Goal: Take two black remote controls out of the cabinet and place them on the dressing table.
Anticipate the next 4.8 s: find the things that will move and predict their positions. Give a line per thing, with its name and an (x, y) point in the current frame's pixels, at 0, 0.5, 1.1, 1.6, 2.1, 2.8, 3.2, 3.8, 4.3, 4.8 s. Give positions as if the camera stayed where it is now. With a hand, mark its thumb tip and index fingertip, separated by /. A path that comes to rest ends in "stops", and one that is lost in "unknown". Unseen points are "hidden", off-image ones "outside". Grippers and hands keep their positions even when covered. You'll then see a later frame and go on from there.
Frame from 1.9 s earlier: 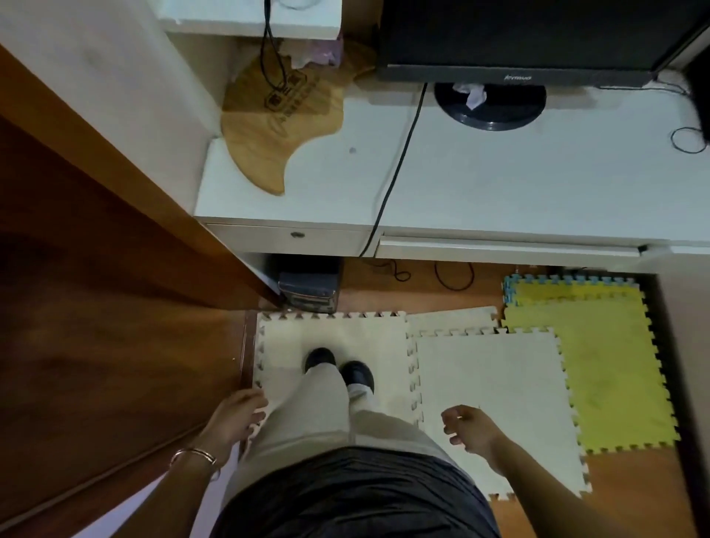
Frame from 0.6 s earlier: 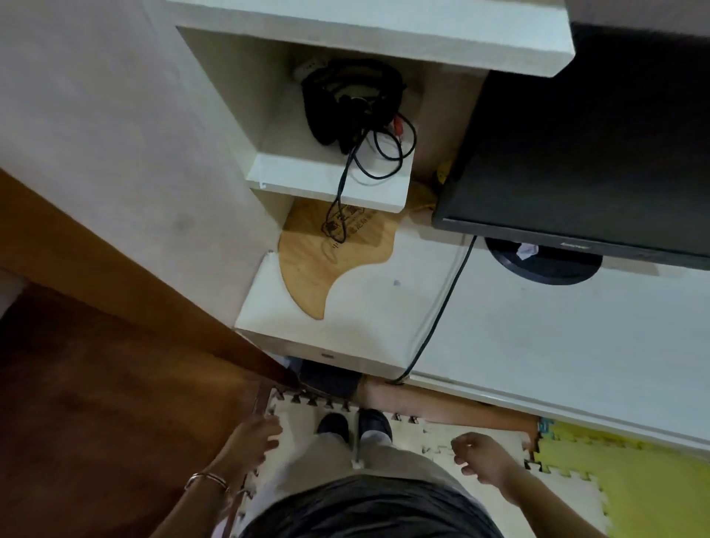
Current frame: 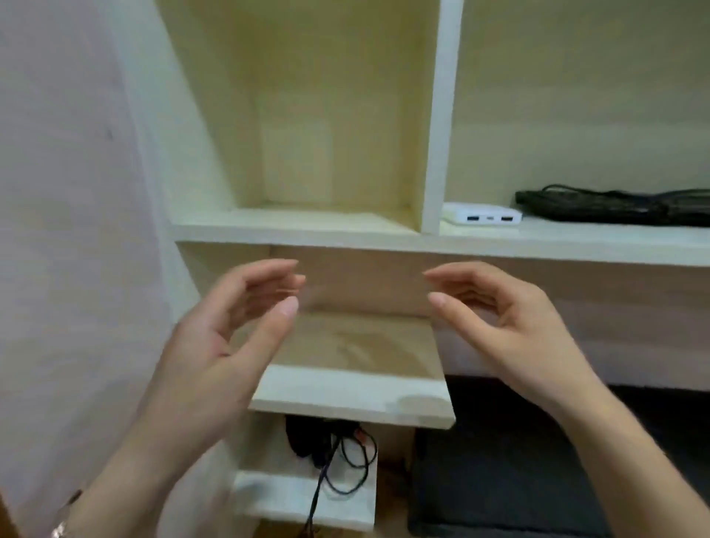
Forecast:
left hand: (304, 309)/(311, 270) outside outside unknown
right hand: (419, 299)/(416, 280) outside outside unknown

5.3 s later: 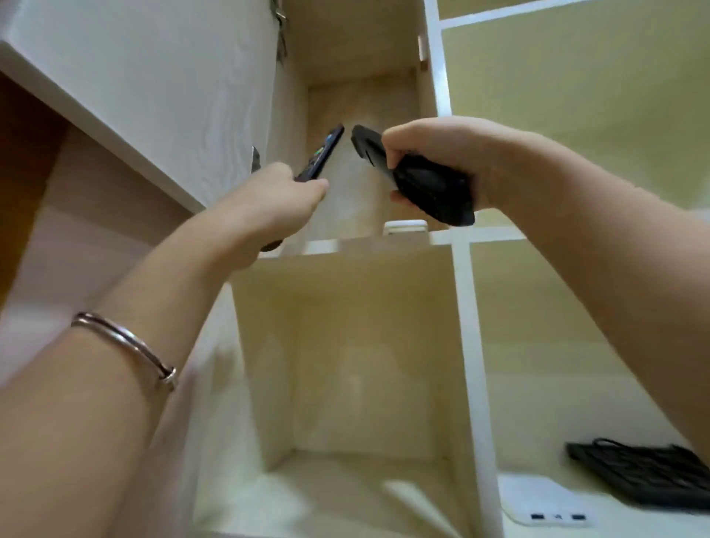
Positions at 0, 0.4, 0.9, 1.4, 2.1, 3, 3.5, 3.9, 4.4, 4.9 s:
slim black remote with colored buttons: (308, 177) outside hidden hidden hidden hidden hidden hidden hidden hidden
left hand: (324, 178)/(313, 201) outside unknown

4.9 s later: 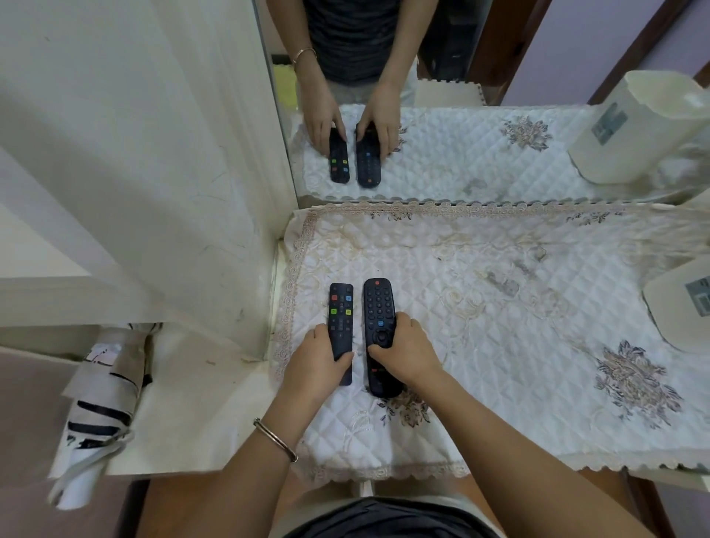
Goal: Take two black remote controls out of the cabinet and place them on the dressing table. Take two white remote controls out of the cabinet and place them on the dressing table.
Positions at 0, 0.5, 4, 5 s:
left hand: (351, 346)/(331, 332) (355, 336)/(352, 322) unknown
right hand: (370, 344)/(388, 323) (464, 385)/(464, 377) unknown

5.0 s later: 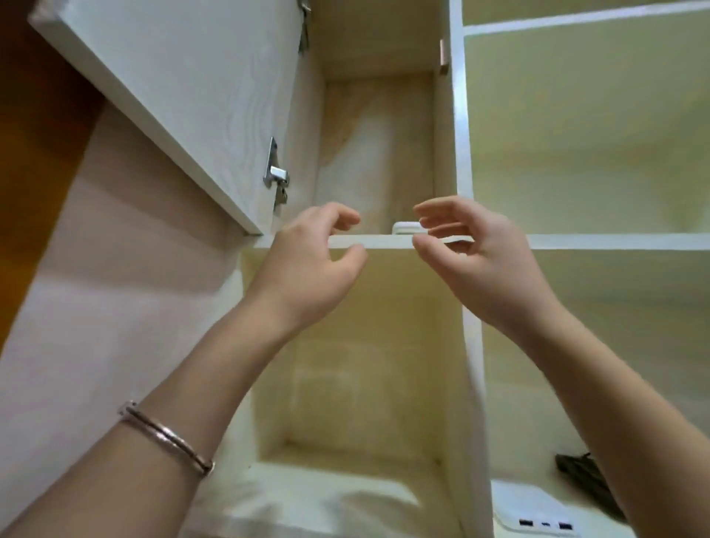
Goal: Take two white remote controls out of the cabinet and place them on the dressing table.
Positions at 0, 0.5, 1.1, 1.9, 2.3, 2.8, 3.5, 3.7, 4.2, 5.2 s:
white remote with red face: (408, 225) (408, 225) (392, 123) (426, 118) (428, 118) (602, 297) hidden hidden hidden hidden
white remote with red face: (408, 232) (408, 232) hidden hidden (362, 168) (391, 399) hidden hidden hidden hidden
left hand: (361, 236)/(364, 212) (356, 214)/(356, 214) (389, 214)/(377, 226) (439, 243)/(420, 248) (383, 163)/(361, 176) (442, 348)/(401, 325) unknown
right hand: (412, 237)/(403, 212) (383, 216)/(395, 209) (383, 109)/(397, 108) (416, 131)/(430, 103) (424, 139)/(438, 102) (564, 317)/(576, 280) unknown

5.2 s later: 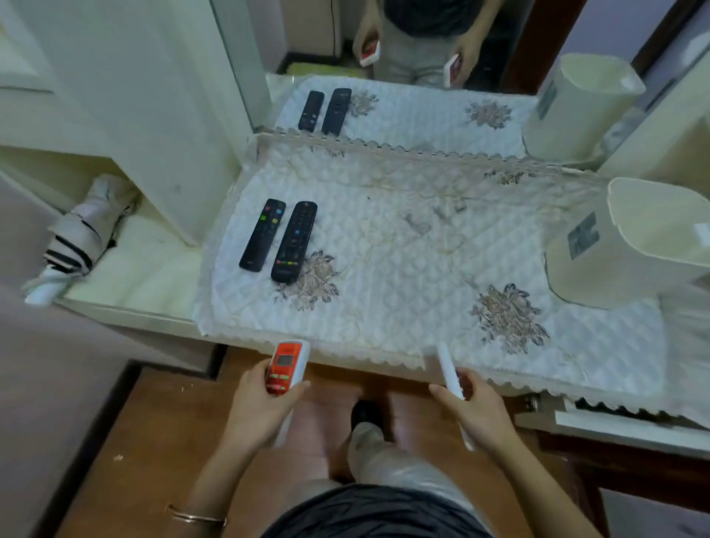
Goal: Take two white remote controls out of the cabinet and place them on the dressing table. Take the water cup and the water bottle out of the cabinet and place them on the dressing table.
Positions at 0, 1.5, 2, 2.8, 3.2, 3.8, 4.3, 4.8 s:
white remote with red face: (455, 390) (366, 241) (368, 243) hidden hidden hidden hidden hidden
white remote with red face: (284, 386) (335, 234) (336, 229) hidden hidden hidden hidden hidden
left hand: (309, 383)/(293, 371) (350, 243)/(332, 221) (347, 239)/(344, 229) outside unknown
right hand: (430, 385)/(444, 369) (353, 243)/(386, 230) (395, 256)/(418, 254) outside unknown

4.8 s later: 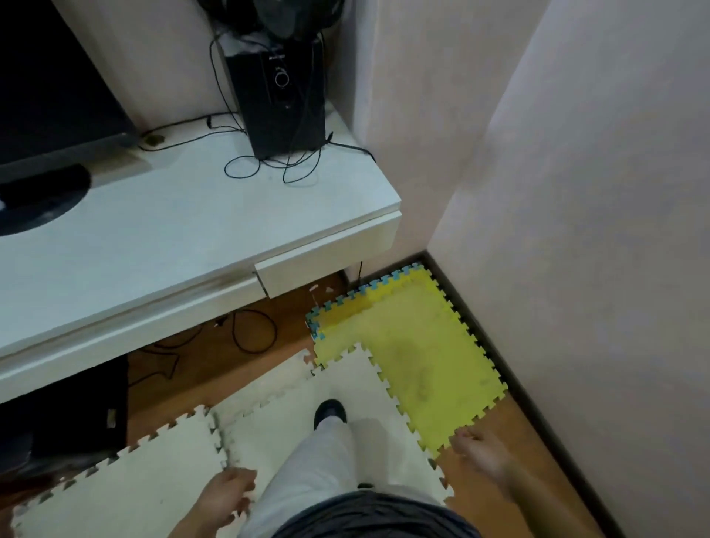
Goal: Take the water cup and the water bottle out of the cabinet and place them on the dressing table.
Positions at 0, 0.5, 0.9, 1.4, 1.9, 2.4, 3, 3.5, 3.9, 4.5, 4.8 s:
left hand: (257, 466)/(256, 480) (267, 331)/(271, 334) (313, 328)/(319, 335) (304, 242)/(306, 247) unknown
right hand: (450, 441)/(451, 439) (440, 329)/(441, 334) (460, 245)/(463, 242) (410, 175)/(405, 180) unknown

